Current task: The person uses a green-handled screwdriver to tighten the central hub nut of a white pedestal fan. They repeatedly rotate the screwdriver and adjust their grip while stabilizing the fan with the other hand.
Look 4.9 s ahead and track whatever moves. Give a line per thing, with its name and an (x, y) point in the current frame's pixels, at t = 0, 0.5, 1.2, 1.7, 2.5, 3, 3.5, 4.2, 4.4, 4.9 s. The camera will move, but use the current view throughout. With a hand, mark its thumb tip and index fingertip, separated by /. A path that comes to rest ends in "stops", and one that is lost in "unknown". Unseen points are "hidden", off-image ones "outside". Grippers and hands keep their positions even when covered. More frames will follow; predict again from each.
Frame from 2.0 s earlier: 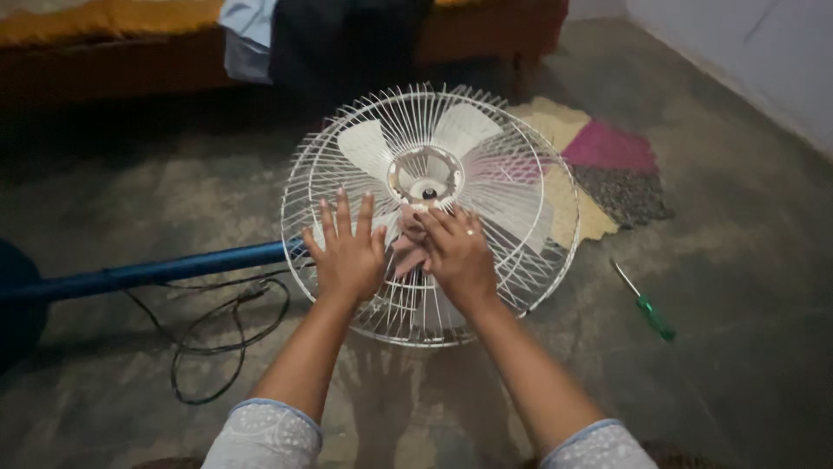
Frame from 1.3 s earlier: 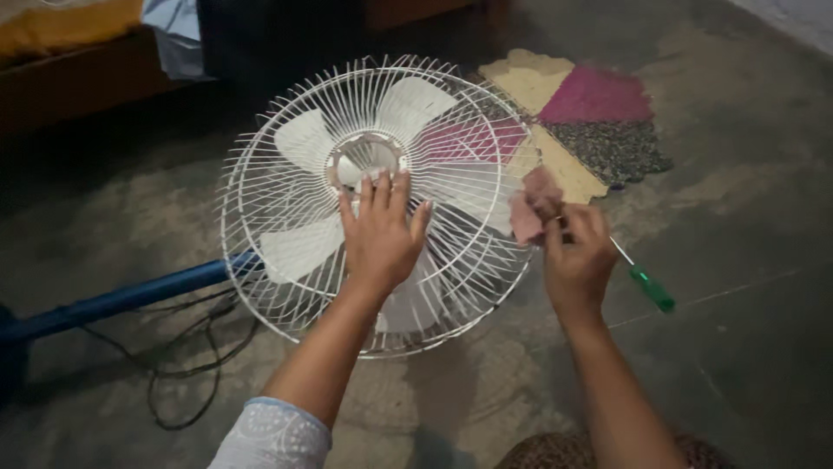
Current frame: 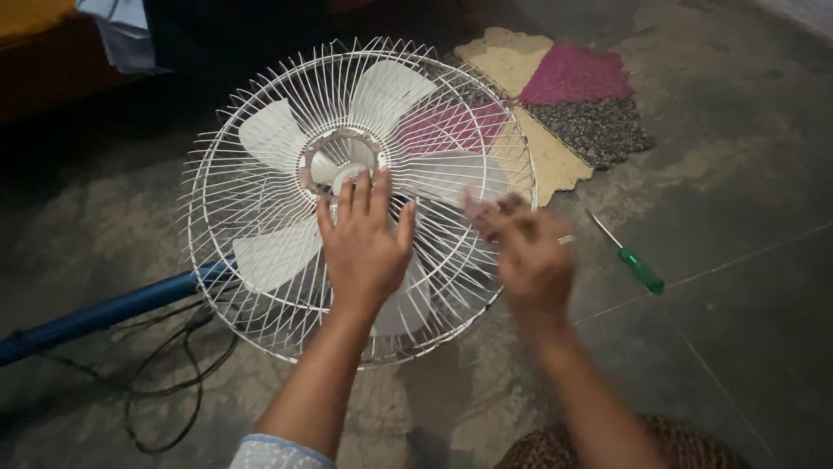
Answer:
pink cleaning cloth: (487, 214) (458, 223) (450, 231) (533, 223) (466, 205) (471, 207) (471, 208) (503, 225) (503, 225) (515, 214)
right hand: (505, 227)/(486, 203) (481, 235)/(479, 226) (491, 262)/(472, 233) (516, 234)/(517, 232) (481, 231)/(492, 227) (494, 235)/(503, 225) (501, 249)/(492, 239) (528, 225)/(522, 206) (526, 219)/(530, 209) (553, 195)/(560, 183)

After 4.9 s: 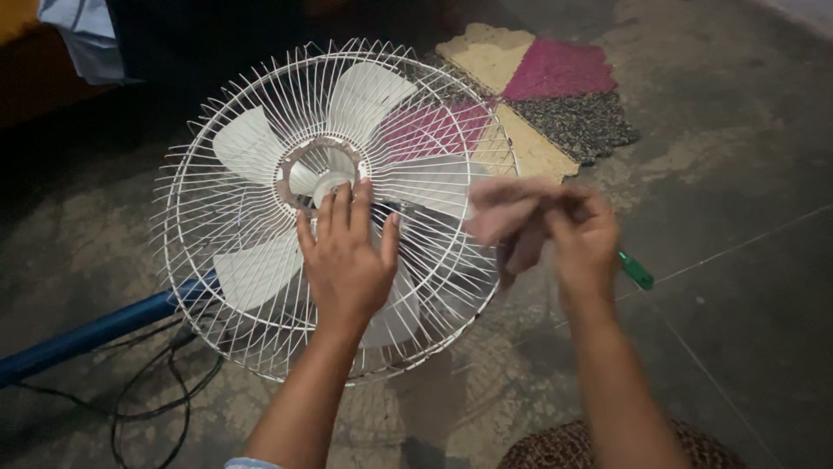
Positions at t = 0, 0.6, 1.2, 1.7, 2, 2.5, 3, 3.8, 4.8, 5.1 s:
pink cleaning cloth: (508, 219) (475, 215) hidden hidden hidden hidden hidden hidden hidden hidden
green-handled screwdriver: (625, 261) (625, 261) (625, 261) (591, 243) (552, 243) (194, 242) (169, 182) (195, 169) (175, 181) (220, 145)
white pedestal fan: (333, 203) (333, 202) (343, 205) (343, 205) (343, 205) (311, 218) (316, 210) (321, 210) stops
left hand: (393, 218)/(360, 180) (394, 219)/(359, 184) (564, 251)/(598, 219) (473, 266)/(482, 238) (236, 271)/(242, 242) (264, 202)/(267, 191) (267, 207)/(266, 189) (270, 207)/(271, 188) stops
right hand: (547, 198)/(553, 186) (515, 224)/(504, 206) (603, 233)/(616, 210) (578, 248)/(580, 242) (553, 222)/(535, 200) (318, 222)/(330, 186) (301, 179)/(312, 150) (308, 159)/(324, 147) (293, 172)/(304, 160) (297, 130)/(330, 129)

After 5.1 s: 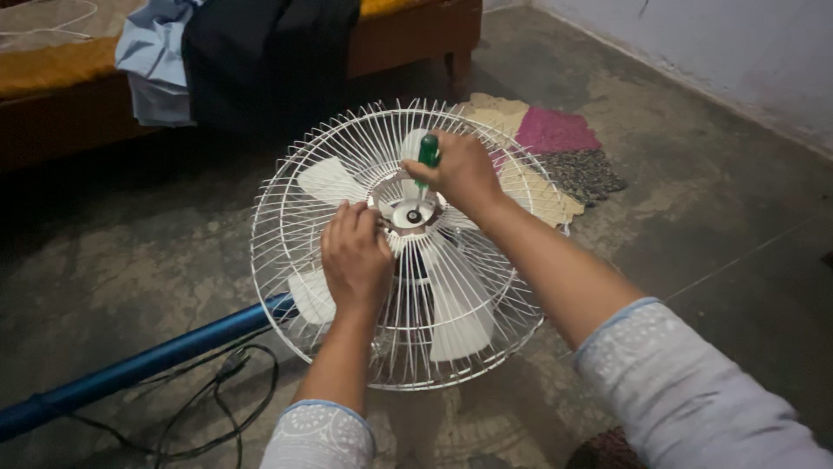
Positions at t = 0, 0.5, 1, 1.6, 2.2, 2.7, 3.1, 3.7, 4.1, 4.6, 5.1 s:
green-handled screwdriver: (426, 167) (432, 164) (404, 160) (389, 166) (442, 182) (432, 197) (401, 201) (432, 161) (425, 178) (445, 170) (440, 170)
right hand: (405, 167)/(431, 167) (422, 169)/(439, 145) (399, 166)/(405, 140) (389, 174)/(390, 155) (425, 186)/(434, 180) (422, 196)/(429, 180) (397, 213)/(400, 197) (419, 176)/(434, 155) (414, 188)/(418, 172) (441, 170)/(446, 161) (431, 179)/(435, 165)

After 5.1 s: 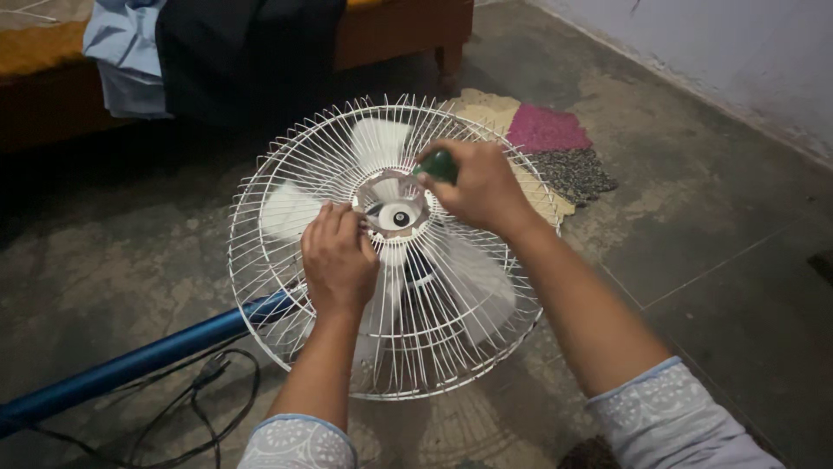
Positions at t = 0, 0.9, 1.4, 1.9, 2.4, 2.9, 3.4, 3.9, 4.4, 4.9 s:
green-handled screwdriver: (428, 169) (443, 170) (431, 176) (420, 182) (423, 174) (420, 175) (425, 182) (420, 171) (397, 172) (423, 173)
right hand: (420, 179)/(423, 164) (441, 166)/(443, 161) (427, 181)/(430, 174) (415, 187)/(420, 177) (409, 178)/(425, 172) (406, 181)/(431, 176) (423, 192)/(425, 178) (412, 169)/(424, 166) (390, 178)/(396, 166) (413, 180)/(420, 171)

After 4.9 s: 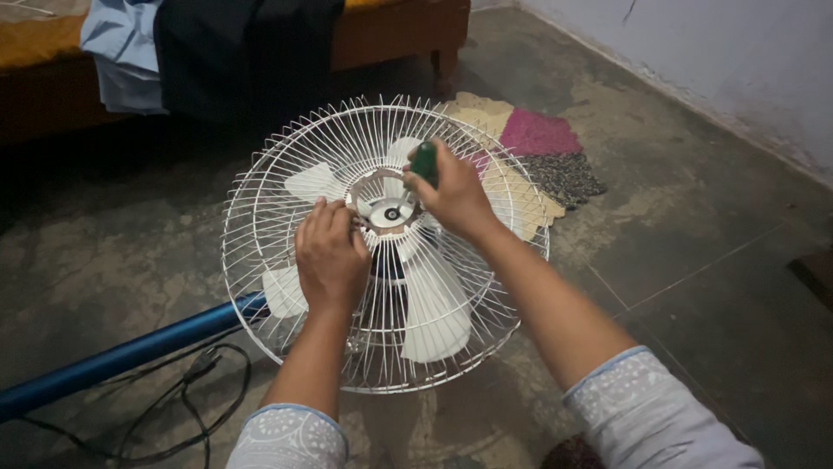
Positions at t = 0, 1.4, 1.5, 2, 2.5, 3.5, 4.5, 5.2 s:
green-handled screwdriver: (418, 172) (430, 151) (430, 144) (401, 167) (383, 170) (408, 195) (489, 238) (387, 248)
white pedestal fan: (387, 234) (387, 235) (386, 234) (385, 233) (386, 234) (382, 234) (411, 257) (466, 305)
left hand: (350, 229)/(352, 215) (351, 229)/(353, 215) (352, 229)/(352, 216) (351, 228)/(352, 213) (353, 228)/(352, 213) (350, 229)/(352, 215) (369, 243)/(379, 221) (411, 227)/(441, 230)
right hand: (409, 178)/(416, 170) (431, 144)/(439, 136) (430, 134)/(438, 118) (397, 180)/(406, 155) (371, 181)/(388, 157) (394, 207)/(403, 193) (473, 253)/(472, 221) (462, 315)/(477, 238)

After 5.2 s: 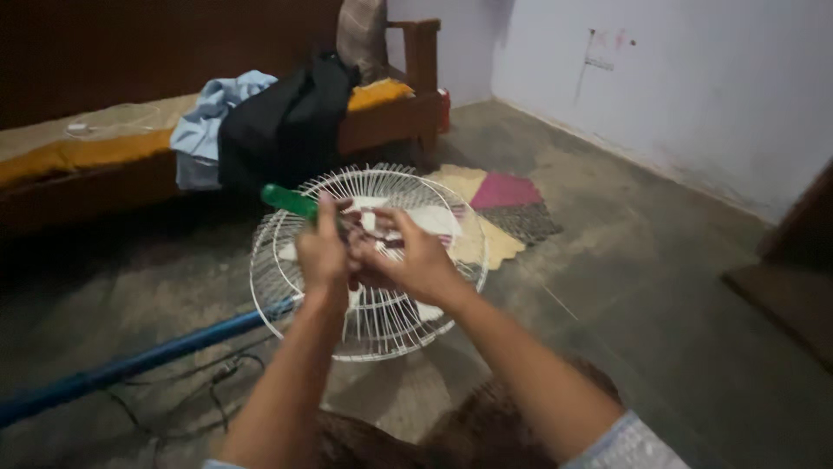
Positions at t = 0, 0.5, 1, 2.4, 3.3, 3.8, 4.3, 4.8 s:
green-handled screwdriver: (312, 211) (341, 198) (321, 205) (349, 215) (340, 210) (331, 214) (319, 198) (316, 201)
white pedestal fan: (370, 254) (350, 232) (356, 222) (349, 228) stops
left hand: (323, 195)/(353, 205) (345, 189)/(367, 185) (332, 194)/(343, 192) (361, 209)/(357, 207) (350, 206)/(354, 207) (341, 201)/(339, 204) (333, 198)/(339, 213) (332, 194)/(333, 195)
right hand: (359, 253)/(377, 211) (399, 211)/(411, 192) (399, 204)/(383, 185) (395, 202)/(388, 191) (396, 194)/(387, 182) (393, 231)/(379, 220) (402, 227)/(388, 214) (406, 226)/(390, 215)

